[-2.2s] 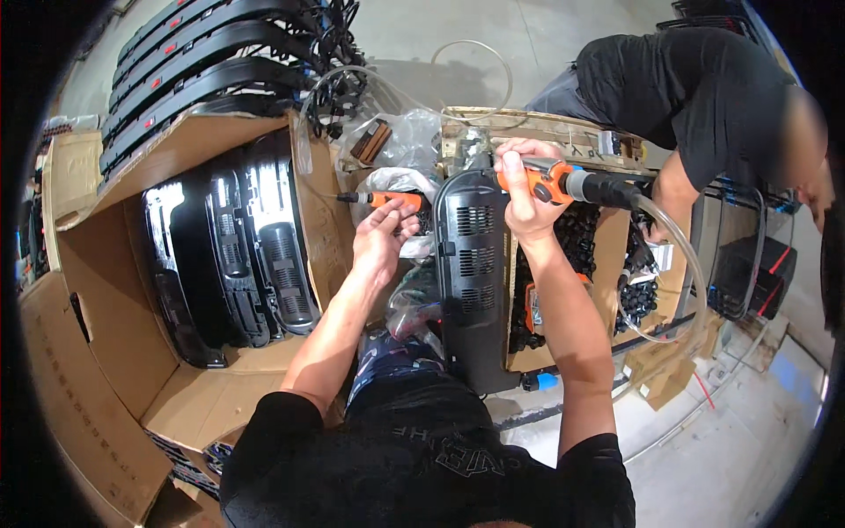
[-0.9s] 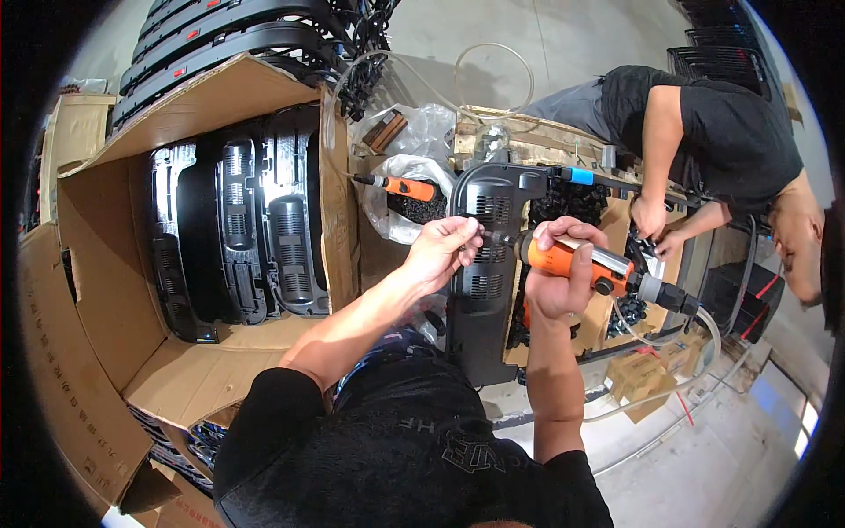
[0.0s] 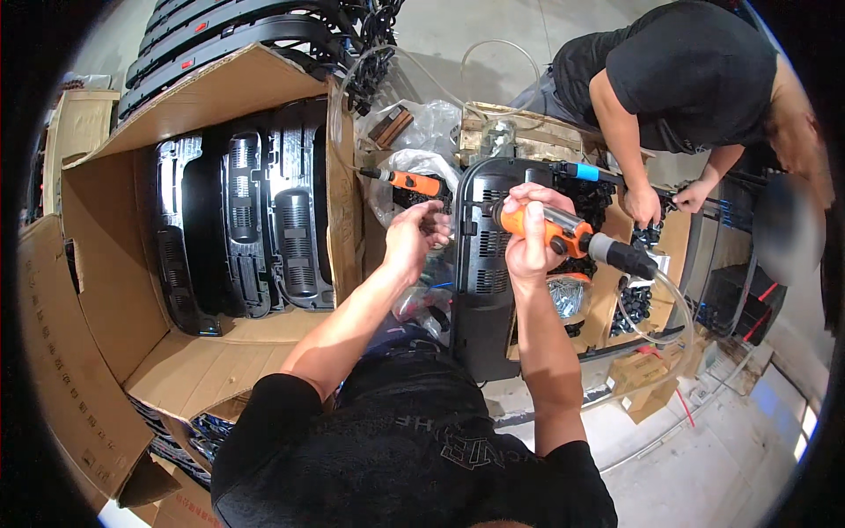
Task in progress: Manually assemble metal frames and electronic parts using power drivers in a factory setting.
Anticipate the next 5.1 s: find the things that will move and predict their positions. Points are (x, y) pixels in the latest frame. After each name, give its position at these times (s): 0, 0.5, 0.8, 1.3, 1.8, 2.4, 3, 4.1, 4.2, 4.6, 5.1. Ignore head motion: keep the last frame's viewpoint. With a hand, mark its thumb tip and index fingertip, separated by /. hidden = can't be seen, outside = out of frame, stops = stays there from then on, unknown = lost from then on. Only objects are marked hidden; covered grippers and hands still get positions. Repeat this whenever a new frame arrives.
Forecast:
orange pneumatic screwdriver: (554, 231) (532, 220) (525, 220) (538, 241) (578, 357) (572, 424) (562, 427) (514, 410) (518, 410) (527, 408) (541, 425)
left hand: (424, 199)/(443, 207) (430, 221)/(440, 230) (430, 224)/(438, 228) (445, 237)/(453, 236) (480, 286)/(487, 280) (498, 339)/(504, 339) (499, 333)/(496, 341) (433, 313)/(439, 307) (436, 314)/(442, 308) (454, 322)/(453, 323) (457, 339)/(454, 343)
right hand: (532, 207)/(537, 194) (495, 199)/(505, 191) (486, 197)/(497, 190) (513, 217)/(521, 206) (581, 337)/(583, 325) (583, 411)/(584, 403) (570, 413)/(572, 408) (498, 393)/(506, 388) (502, 392)/(511, 387) (515, 390)/(522, 384) (547, 415)/(545, 404)

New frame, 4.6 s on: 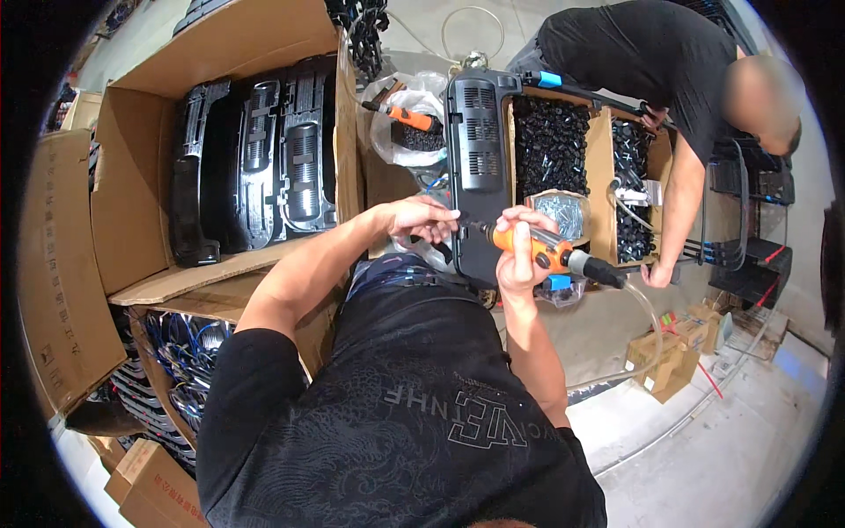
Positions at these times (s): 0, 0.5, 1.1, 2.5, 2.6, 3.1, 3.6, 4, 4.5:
orange pneumatic screwdriver: (540, 249) (564, 282) (564, 355) (590, 336) (591, 341) (598, 327) (604, 306) (607, 301) (609, 289)
left hand: (454, 220)/(453, 226) (458, 228)/(456, 237) (421, 243)/(425, 240) (542, 222)/(535, 214) (535, 214)/(528, 206) (533, 209)/(530, 206) (585, 267)/(587, 254) (597, 290)/(596, 284) (597, 269)/(595, 256)
right hand: (522, 227)/(528, 217) (567, 266)/(560, 254) (572, 339)/(568, 335) (582, 326)/(586, 324) (584, 328)/(587, 327) (591, 315)/(593, 315) (592, 298)/(597, 296) (591, 296)/(598, 292) (593, 282)/(602, 279)

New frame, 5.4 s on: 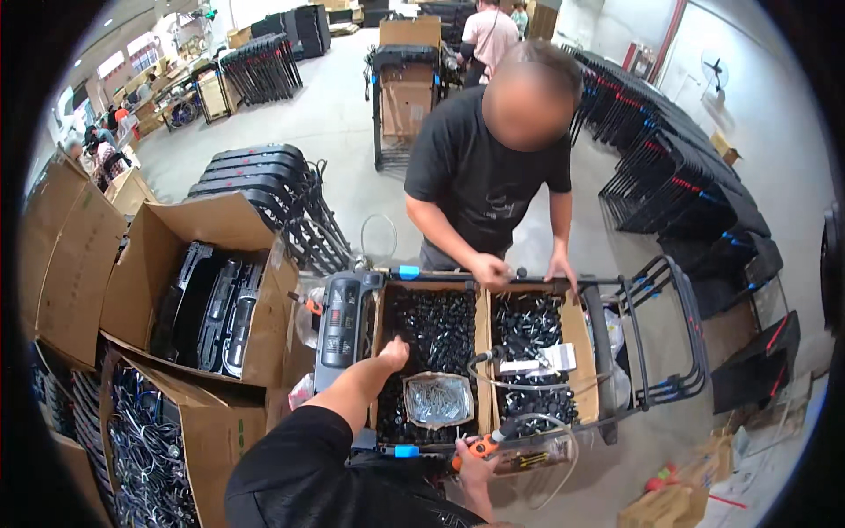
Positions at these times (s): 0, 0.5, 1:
orange pneumatic screwdriver: (477, 450) (478, 458) (470, 468)
right hand: (461, 442)/(473, 443) (457, 449)/(467, 447) (449, 458)/(463, 457)

